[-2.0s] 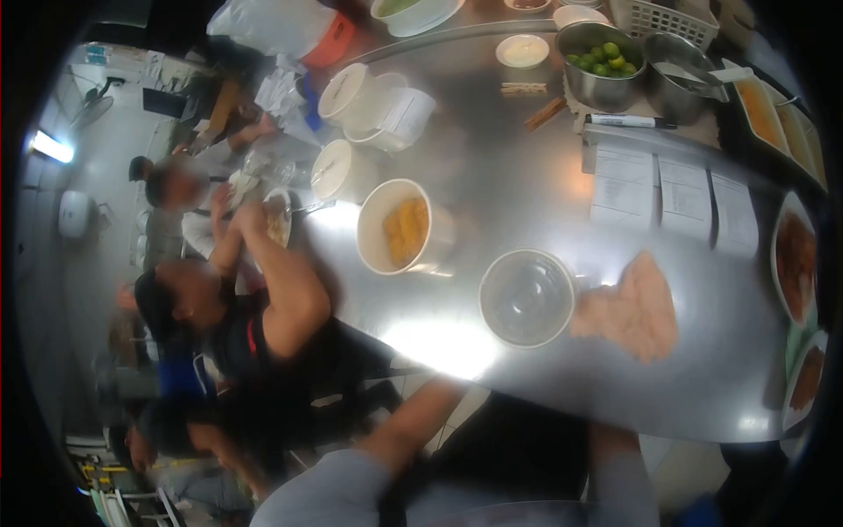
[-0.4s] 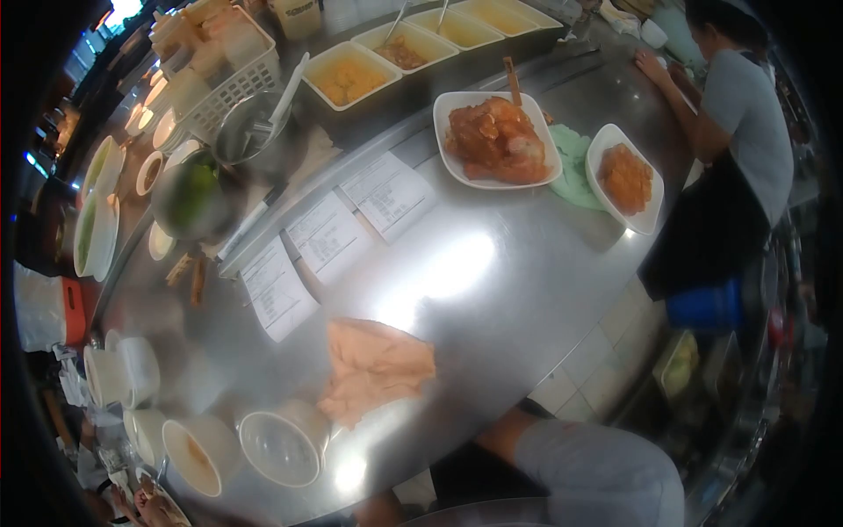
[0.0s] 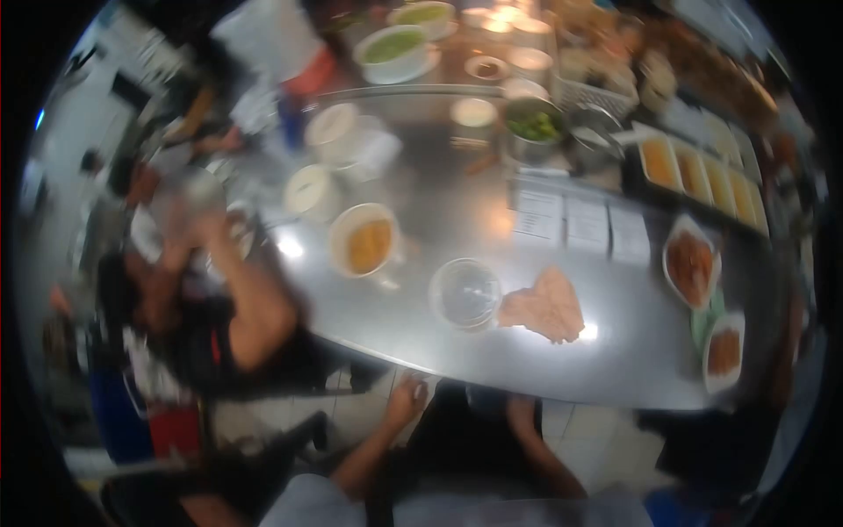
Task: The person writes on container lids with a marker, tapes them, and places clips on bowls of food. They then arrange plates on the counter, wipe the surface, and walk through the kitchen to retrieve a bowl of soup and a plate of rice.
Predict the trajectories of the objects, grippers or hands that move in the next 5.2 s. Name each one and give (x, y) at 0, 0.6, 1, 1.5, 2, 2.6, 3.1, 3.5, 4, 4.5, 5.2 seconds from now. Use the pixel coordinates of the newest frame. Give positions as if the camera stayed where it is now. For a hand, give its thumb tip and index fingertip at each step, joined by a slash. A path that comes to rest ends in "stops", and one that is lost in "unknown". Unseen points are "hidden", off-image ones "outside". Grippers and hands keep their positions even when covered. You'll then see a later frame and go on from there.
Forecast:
large white paper bowl of food: (367, 242) (367, 242) (367, 242) (367, 242) (367, 242) (367, 242) (367, 242) (367, 242) (367, 242) (367, 242) (369, 204)
large clear plastic lid: (487, 399) (344, 234) (339, 220) (356, 216) (352, 219) (352, 219) (352, 219) (352, 219) (352, 219) (352, 219) (371, 202)
blue tape dispenser: (290, 121) (290, 121) (290, 121) (290, 121) (290, 121) (281, 121) (278, 131) (278, 125) (279, 128) (272, 130) (272, 130)
small clear plastic bag with green citrus: hidden (265, 163) (265, 163) (265, 163) (265, 163) (289, 166) (325, 122) stops
left hand: (422, 385)/(422, 377) (318, 221)/(322, 217) (323, 206)/(325, 200) (333, 193)/(343, 198) (292, 190)/(281, 188) (280, 132)/(258, 135) (279, 145)/(266, 151) (263, 145)/(292, 142) (289, 143)/(291, 152) (291, 190)/(290, 187) (346, 214)/(345, 206)
right hand: (506, 391)/(505, 390) (366, 204)/(373, 204) (359, 188)/(370, 194) (371, 168)/(384, 186) (342, 163)/(343, 162) (291, 175)/(290, 170) (282, 126)/(291, 134) (277, 134)/(291, 138) (291, 208)/(297, 220) (397, 220)/(419, 230) (388, 195)/(405, 215)

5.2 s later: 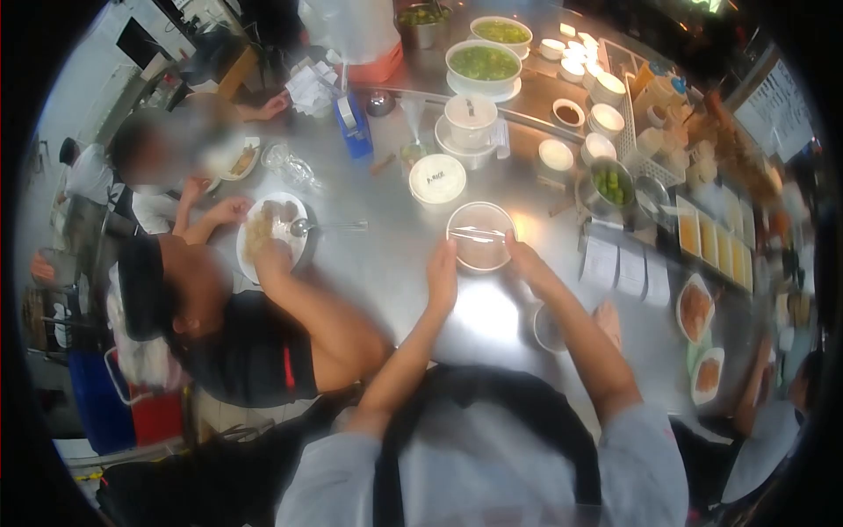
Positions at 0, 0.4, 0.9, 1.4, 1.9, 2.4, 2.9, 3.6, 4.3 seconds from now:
small tub with clear lid and dark contents: (548, 327) (548, 327) (548, 327) (548, 327) (548, 327) (548, 327) (529, 310) stops
strip of clear tape: hidden hidden hidden hidden (568, 297) (546, 325) (529, 310) (538, 312) (538, 312)
left hand: (458, 245)/(447, 233) (466, 246)/(446, 227) (334, 141)/(362, 146) (363, 160)/(361, 160) (548, 253)/(539, 238) (507, 307)/(492, 300) (508, 317)/(498, 300) (497, 328)/(475, 305) (505, 360)/(504, 341)
right hand: (505, 236)/(502, 250) (504, 211)/(523, 195) (354, 130)/(363, 133) (372, 231)/(370, 236) (595, 333)/(596, 345) (571, 339)/(577, 340) (558, 309)/(550, 294) (616, 242)/(614, 224) (624, 262)/(626, 258)

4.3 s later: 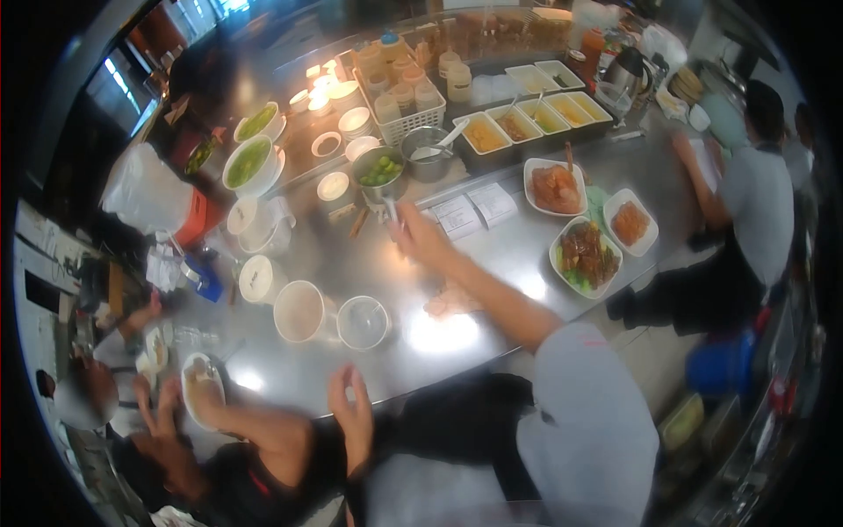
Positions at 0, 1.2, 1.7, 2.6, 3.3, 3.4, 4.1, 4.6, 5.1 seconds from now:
small tub with clear lid and dark contents: (362, 321) (362, 321) (360, 318) (375, 313) (370, 317) (369, 317) (374, 314) stops
strip of clear tape: (365, 321) hidden (364, 314) (383, 315) stops
white and black marker: (393, 213) (363, 279) (383, 295) (407, 260) (384, 279) (383, 278) (391, 267) stops
black marker cap: hidden (338, 344) (348, 347) (356, 352) (387, 327) stops
left hand: (355, 377)/(344, 363) (342, 332)/(347, 344) (345, 330)/(359, 341) (355, 338)/(361, 352) (372, 327)/(380, 342) stops
right hand: (391, 226)/(394, 220) (334, 304)/(336, 300) (367, 288)/(372, 281) (372, 269)/(371, 266) (362, 299)/(369, 307) (361, 297)/(368, 305) (368, 288)/(378, 299) (371, 283)/(380, 294) (368, 280)/(378, 292)

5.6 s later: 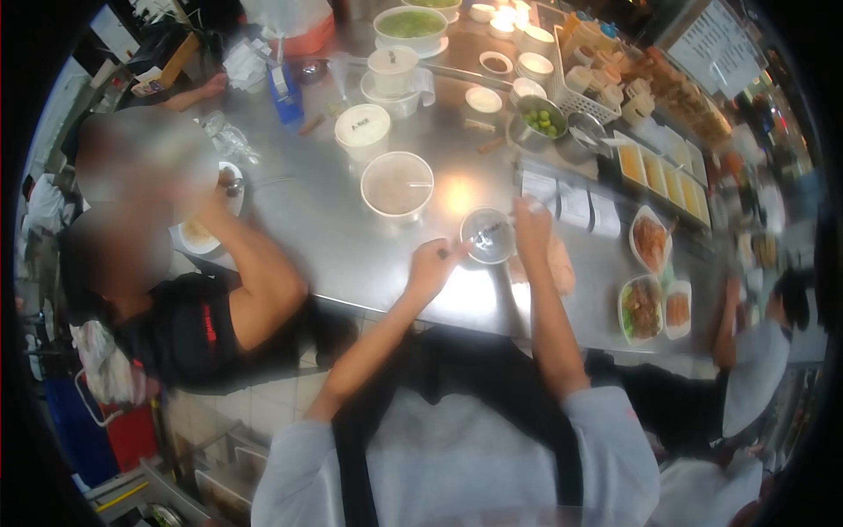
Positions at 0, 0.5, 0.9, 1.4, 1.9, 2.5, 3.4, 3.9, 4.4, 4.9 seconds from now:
large white paper bowl of food: (398, 186) (391, 202) (384, 229) stops
large clear plastic lid: (398, 183) (390, 201) (382, 228) stops
strip of clear tape: (407, 184) (394, 204) hidden hidden hidden hidden hidden hidden hidden hidden
white and black marker: (532, 207) (514, 195) (399, 198) (394, 200) (395, 198) (395, 195) (399, 191) (401, 186) (407, 182) (387, 219)
black marker cap: (443, 253) (362, 230) (364, 263) stops
left hand: (461, 243)/(451, 257) (373, 220)/(365, 213) (369, 249)/(349, 244) (367, 252)/(352, 244) (367, 250)/(351, 244) (368, 251)/(351, 244) (369, 252)/(351, 244) (370, 253)/(352, 245) (370, 252)/(351, 243) (377, 255)/(335, 230)
right hand: (517, 201)/(513, 213) (474, 200)/(477, 219) (360, 215)/(367, 220) (366, 222)/(373, 226) (369, 220)/(377, 222) (370, 216)/(375, 221) (375, 204)/(381, 212) (376, 200)/(383, 209) (378, 198)/(385, 205) (339, 243)/(354, 239)

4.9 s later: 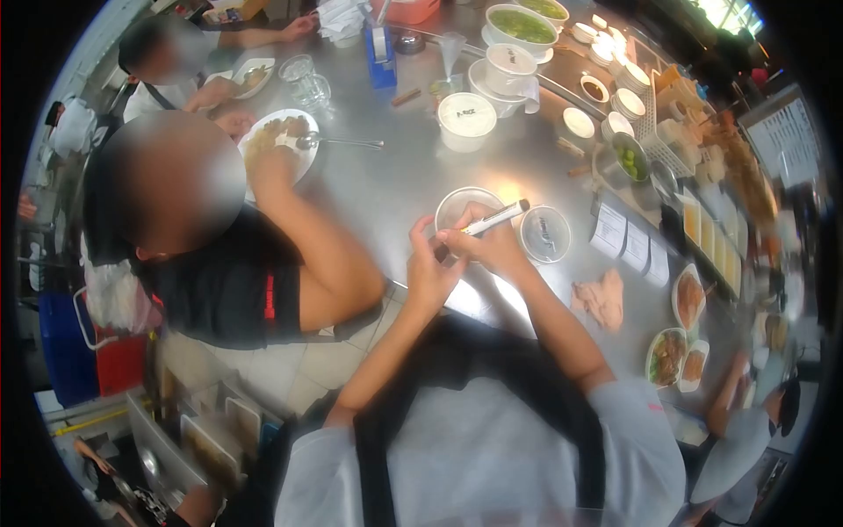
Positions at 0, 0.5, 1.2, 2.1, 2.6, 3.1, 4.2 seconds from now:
large white paper bowl of food: (470, 219) (470, 219) (470, 219) (484, 193) (480, 199) stops
large clear plastic lid: (470, 217) (470, 217) (470, 217) (484, 193) (480, 199) stops
white and black marker: (490, 221) (526, 275) (427, 150) (448, 129) stops
black marker cap: (441, 252) (471, 299) hidden (456, 154) stops
pink cloth: (601, 299) (601, 299) (606, 296) (637, 314) stops
left hand: (471, 254)/(433, 218) (517, 295)/(501, 265) (416, 164)/(422, 179) (516, 218)/(511, 182) (514, 203)/(492, 164) (544, 85)/(522, 32) (509, 82)/(497, 36)
right hand: (447, 236)/(460, 234) (528, 252)/(511, 263) (617, 304)/(620, 294) (591, 276)/(590, 271) (570, 208)/(570, 202) (537, 84)/(535, 72) (550, 95)/(541, 94)

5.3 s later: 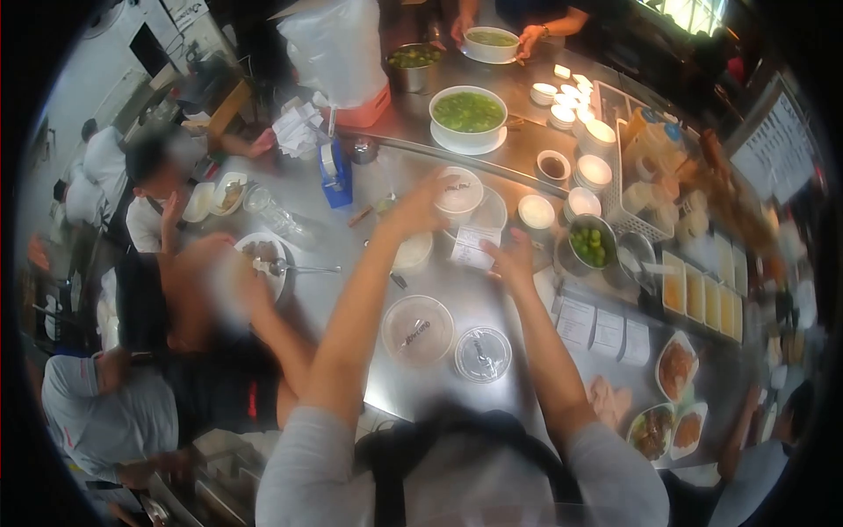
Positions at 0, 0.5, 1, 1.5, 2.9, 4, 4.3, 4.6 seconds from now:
white paper order slip: (476, 246) (491, 234) (474, 251) (477, 257) stops
left hand: (445, 222)/(456, 178) (461, 216)/(445, 172) (458, 229)/(445, 182) (460, 269)/(468, 252) (477, 281)/(489, 250) stops
right hand: (485, 240)/(506, 233) (497, 224)/(499, 214) (487, 250)/(499, 238) (496, 261)/(501, 249) (511, 278)/(509, 269) (499, 277)/(495, 269) (506, 274)/(504, 268) (494, 280)/(495, 274)

